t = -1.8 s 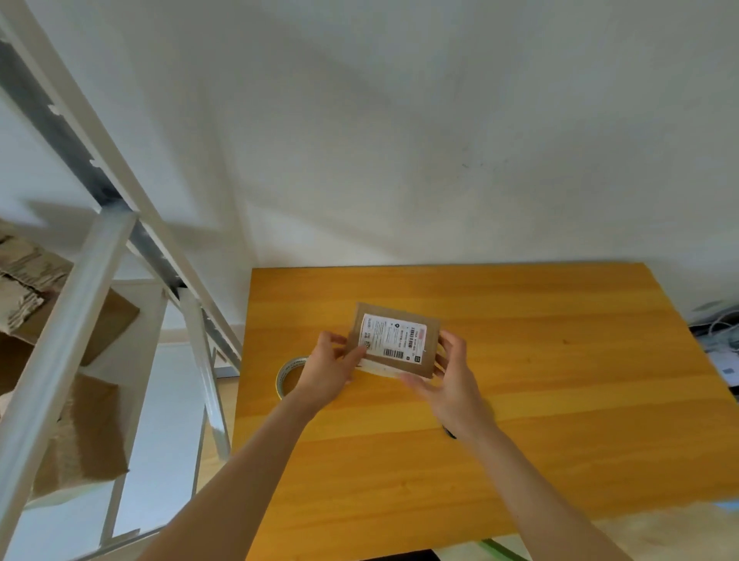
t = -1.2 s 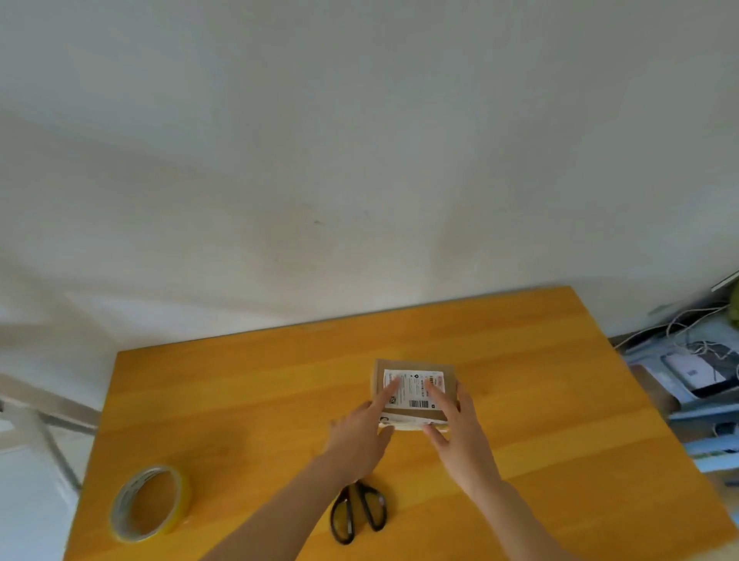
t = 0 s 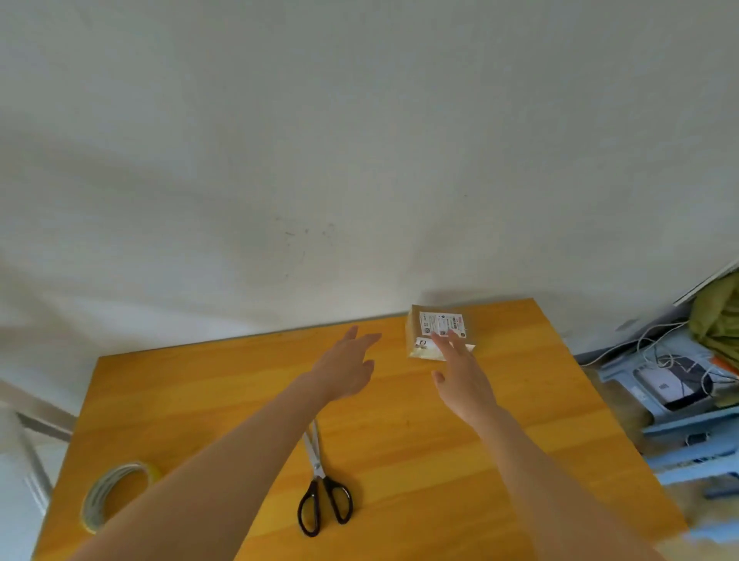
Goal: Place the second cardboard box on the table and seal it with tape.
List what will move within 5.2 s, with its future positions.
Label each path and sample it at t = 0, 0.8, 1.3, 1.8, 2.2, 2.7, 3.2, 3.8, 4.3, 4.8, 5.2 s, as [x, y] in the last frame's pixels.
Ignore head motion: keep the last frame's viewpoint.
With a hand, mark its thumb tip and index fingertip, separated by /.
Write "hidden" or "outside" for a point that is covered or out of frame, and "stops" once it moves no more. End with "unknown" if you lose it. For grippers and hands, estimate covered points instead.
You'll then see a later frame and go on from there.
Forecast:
left hand: [371, 356]/[379, 326] outside unknown
right hand: [439, 365]/[433, 325] outside unknown

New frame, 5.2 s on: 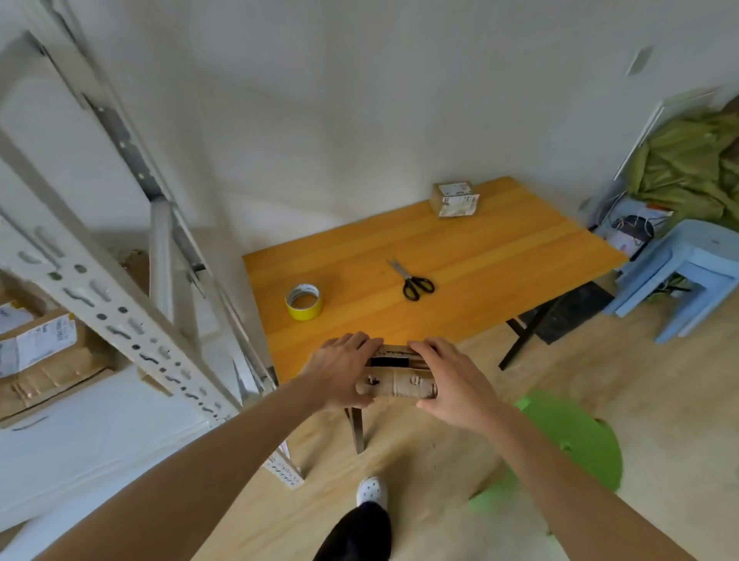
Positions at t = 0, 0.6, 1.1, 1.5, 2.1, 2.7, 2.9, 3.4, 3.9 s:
small cardboard box with torn flaps: [395, 372] [383, 266] [367, 246] [354, 237] [349, 231] [354, 234] [353, 232] [352, 235] [347, 228]
left hand: [378, 394]/[384, 333] [372, 280]/[370, 242] [360, 259]/[349, 230] [351, 250]/[337, 222] [355, 241]/[337, 220] [347, 252]/[339, 239] [349, 245]/[339, 236] [349, 247]/[340, 238] [346, 244]/[338, 224]
right hand: [411, 396]/[409, 336] [396, 279]/[388, 242] [381, 254]/[364, 227] [369, 245]/[352, 217] [357, 248]/[353, 217] [368, 230]/[372, 227] [365, 221]/[370, 227] [365, 225]/[376, 225] [351, 227]/[350, 215]

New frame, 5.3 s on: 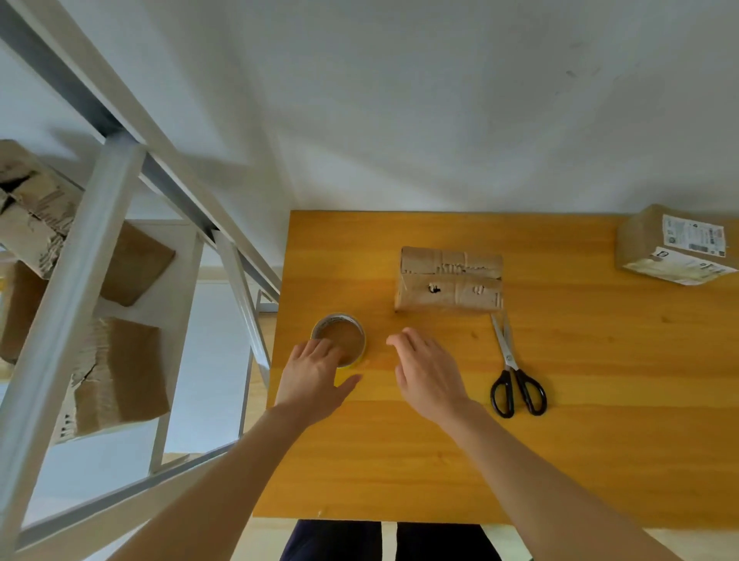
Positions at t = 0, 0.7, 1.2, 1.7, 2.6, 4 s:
yellow tape roll: [338, 341] [339, 314] [347, 295] [356, 288] [369, 312] [374, 301]
left hand: [355, 381]/[339, 367] [347, 319]/[353, 324] [356, 314]/[361, 302] [360, 314]/[362, 297] [374, 321]/[380, 311] [392, 324]/[346, 255]
right hand: [401, 367]/[391, 346] [353, 329]/[352, 294] [374, 293]/[378, 290] [391, 301]/[402, 297] [405, 311]/[401, 300] [412, 289]/[424, 287]

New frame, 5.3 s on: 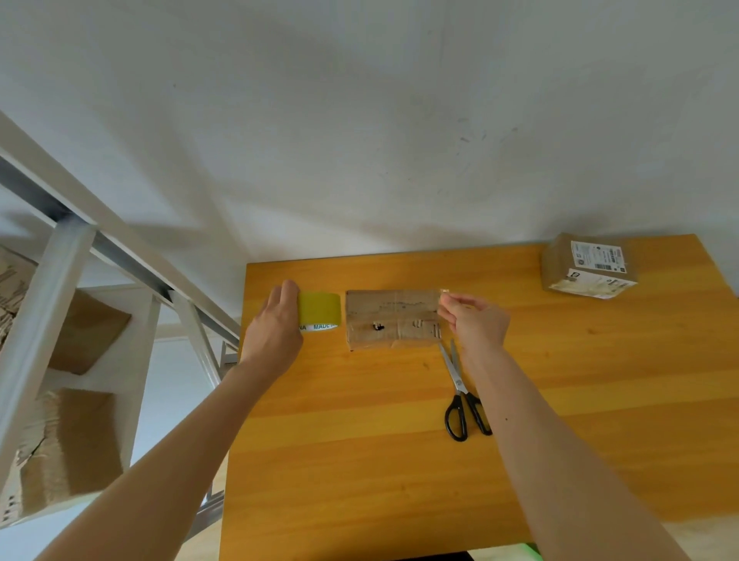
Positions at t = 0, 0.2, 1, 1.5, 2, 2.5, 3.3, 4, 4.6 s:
left hand: [303, 321]/[296, 297] [301, 316]/[296, 287] [301, 319]/[303, 283] [300, 320]/[301, 284] [301, 323]/[301, 287] [303, 323]/[304, 288] [304, 325]/[304, 295] [301, 324]/[303, 294] [331, 329]/[316, 297]
right hand: [441, 299]/[447, 294] [440, 297]/[445, 295] [441, 304]/[446, 302] [440, 304]/[443, 302] [442, 304]/[440, 304] [444, 301]/[442, 306] [351, 326]/[354, 288] [395, 333]/[396, 294] [386, 337]/[427, 283]

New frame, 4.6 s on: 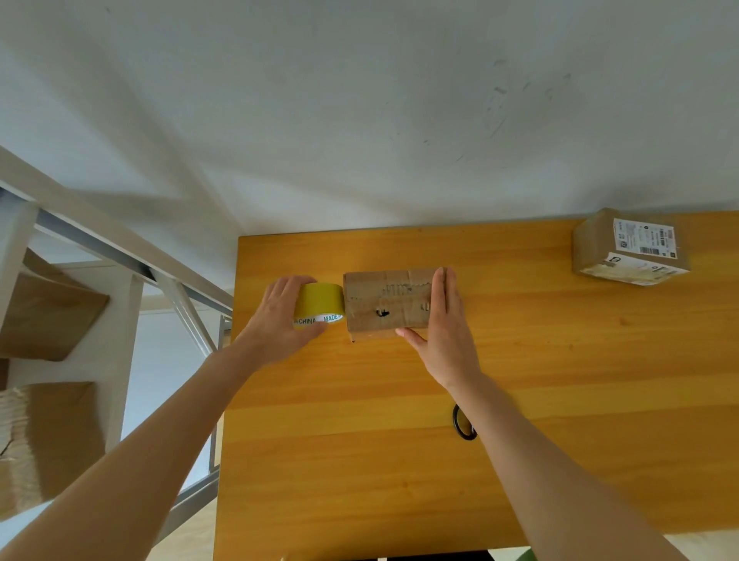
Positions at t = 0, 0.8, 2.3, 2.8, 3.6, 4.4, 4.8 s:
yellow tape roll: [318, 303] [310, 314] [305, 330] [302, 328] [302, 332] [274, 310] [287, 321]
black-handled scissors: [462, 416] [462, 416] [355, 448] [336, 392] [338, 370] [351, 363] [361, 376]
left hand: [329, 319]/[313, 281] [334, 304]/[337, 289] [329, 327]/[338, 306] [327, 320]/[337, 305] [327, 319]/[338, 307] [311, 315]/[317, 297] [311, 303]/[314, 293]
right hand: [392, 329]/[441, 268] [385, 329]/[441, 271] [346, 447]/[376, 436] [333, 381]/[349, 397] [329, 364]/[344, 387] [335, 366]/[367, 389] [349, 386]/[381, 399]

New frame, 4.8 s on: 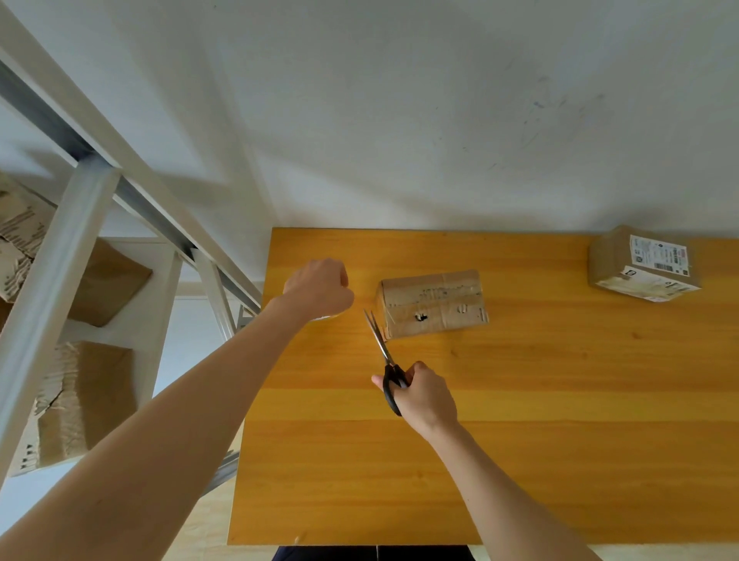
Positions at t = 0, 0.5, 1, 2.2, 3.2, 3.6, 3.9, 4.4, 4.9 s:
yellow tape roll: [320, 305] [327, 329] [340, 335] [353, 331] [354, 325] [352, 324] [352, 324] [354, 325] [352, 336]
black-handled scissors: [388, 361] [390, 370] [389, 376] stops
left hand: [344, 290]/[346, 282] [343, 306]/[353, 299] [368, 316]/[376, 306] [389, 322]/[342, 326] [376, 313]/[347, 325] [375, 312]/[348, 325] [375, 313]/[348, 326] [377, 316]/[347, 325] [381, 318]/[376, 311]
right hand: [374, 372]/[403, 387] [405, 386]/[412, 368] [379, 316]/[379, 315] [475, 306]/[476, 306] [482, 306]/[487, 305] [483, 305]/[483, 303] [483, 305]/[483, 303] [481, 302]/[485, 304] [433, 299]/[449, 271]

